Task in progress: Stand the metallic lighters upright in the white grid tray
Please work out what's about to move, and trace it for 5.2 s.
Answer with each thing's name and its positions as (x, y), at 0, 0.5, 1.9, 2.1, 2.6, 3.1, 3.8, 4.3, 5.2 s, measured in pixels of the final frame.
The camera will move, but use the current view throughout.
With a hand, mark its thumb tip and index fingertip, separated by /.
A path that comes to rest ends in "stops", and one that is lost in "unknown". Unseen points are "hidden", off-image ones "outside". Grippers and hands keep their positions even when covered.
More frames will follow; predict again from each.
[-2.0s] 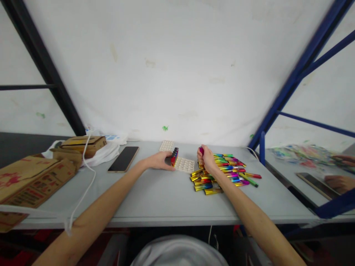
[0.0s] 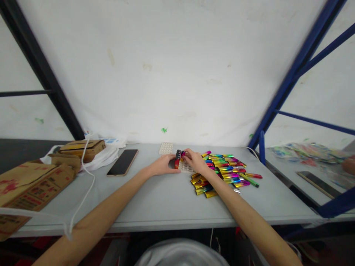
magenta and gold lighter: hidden hidden (199, 150) (198, 151) (198, 154) (191, 154) (185, 158) stops
right hand: (184, 157)/(181, 155) (202, 154)/(199, 152) (195, 147)/(194, 154) (192, 148)/(195, 156) (193, 153)/(196, 160) (188, 153)/(190, 159) (183, 159)/(185, 163) (181, 160)/(184, 159) (213, 157)/(211, 158)

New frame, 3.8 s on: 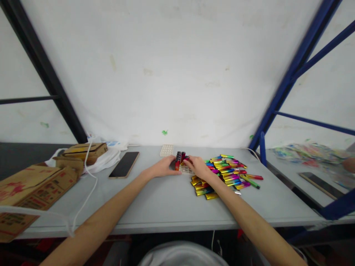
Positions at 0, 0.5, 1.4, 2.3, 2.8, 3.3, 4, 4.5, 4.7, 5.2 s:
blue and gold lighter: hidden hidden hidden (209, 150) (206, 153) (204, 154) (199, 156) (188, 161) (186, 161) (184, 159)
right hand: (184, 161)/(186, 164) (182, 162)/(185, 161) (214, 158)/(212, 159) (208, 148)/(207, 149) (201, 149)/(201, 154) (202, 145)/(206, 158) (198, 147)/(196, 159) (186, 158)/(190, 163) (186, 157)/(187, 162) (183, 162)/(187, 165)

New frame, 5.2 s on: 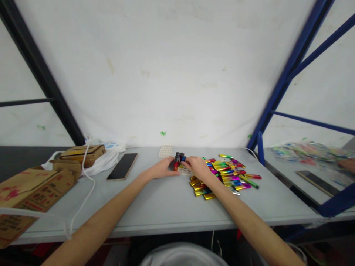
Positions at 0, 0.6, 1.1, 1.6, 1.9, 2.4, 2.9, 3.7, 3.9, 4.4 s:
red and gold lighter: hidden (211, 158) (209, 156) (205, 153) (203, 151) (204, 154) (199, 156) (185, 164) (183, 164) (181, 164)
right hand: (182, 163)/(185, 166) (208, 160)/(207, 160) (208, 157)/(206, 157) (202, 150)/(203, 156) (200, 149)/(199, 154) (198, 153)/(204, 160) (193, 153)/(197, 161) (182, 165)/(186, 169) (180, 166)/(184, 167) (191, 157)/(192, 161)

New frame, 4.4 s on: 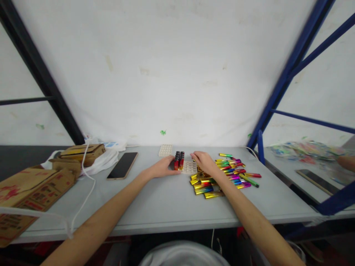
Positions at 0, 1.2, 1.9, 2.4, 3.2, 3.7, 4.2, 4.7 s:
green and gold lighter: hidden (198, 151) (201, 152) (200, 156) (188, 164) (182, 165) stops
right hand: (191, 156)/(192, 160) (200, 150)/(199, 149) (197, 149)/(197, 155) (196, 154)/(200, 160) (184, 160)/(191, 167) (178, 167)/(184, 170) (200, 159)/(200, 161) (204, 165)/(203, 166)

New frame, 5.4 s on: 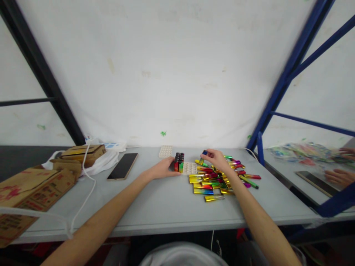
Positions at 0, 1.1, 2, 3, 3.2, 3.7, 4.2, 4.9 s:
blue and gold lighter: (204, 156) (201, 158) (199, 160) (187, 159) stops
green and gold lighter: (200, 163) hidden hidden hidden hidden hidden (202, 163) (204, 152)
right hand: (200, 155)/(204, 158) (196, 157)/(202, 163) (193, 158)/(198, 165) (187, 160)/(185, 160) (187, 161)/(187, 162) (185, 163)/(186, 163) (201, 161)/(200, 160) (202, 153)/(203, 152)

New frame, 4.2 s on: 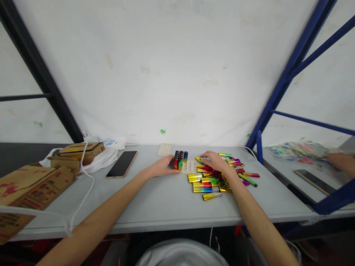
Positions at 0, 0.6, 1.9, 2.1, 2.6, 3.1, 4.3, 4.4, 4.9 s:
green and gold lighter: (201, 161) (203, 150) (198, 155) (198, 156) (197, 154) (189, 158) (185, 159) stops
right hand: (201, 159)/(200, 159) (202, 151)/(203, 150) (191, 152)/(198, 161) (193, 154)/(198, 162) (192, 151)/(192, 158) (189, 156)/(193, 161) (213, 156)/(211, 155) (215, 157)/(214, 155) (210, 161)/(210, 161)

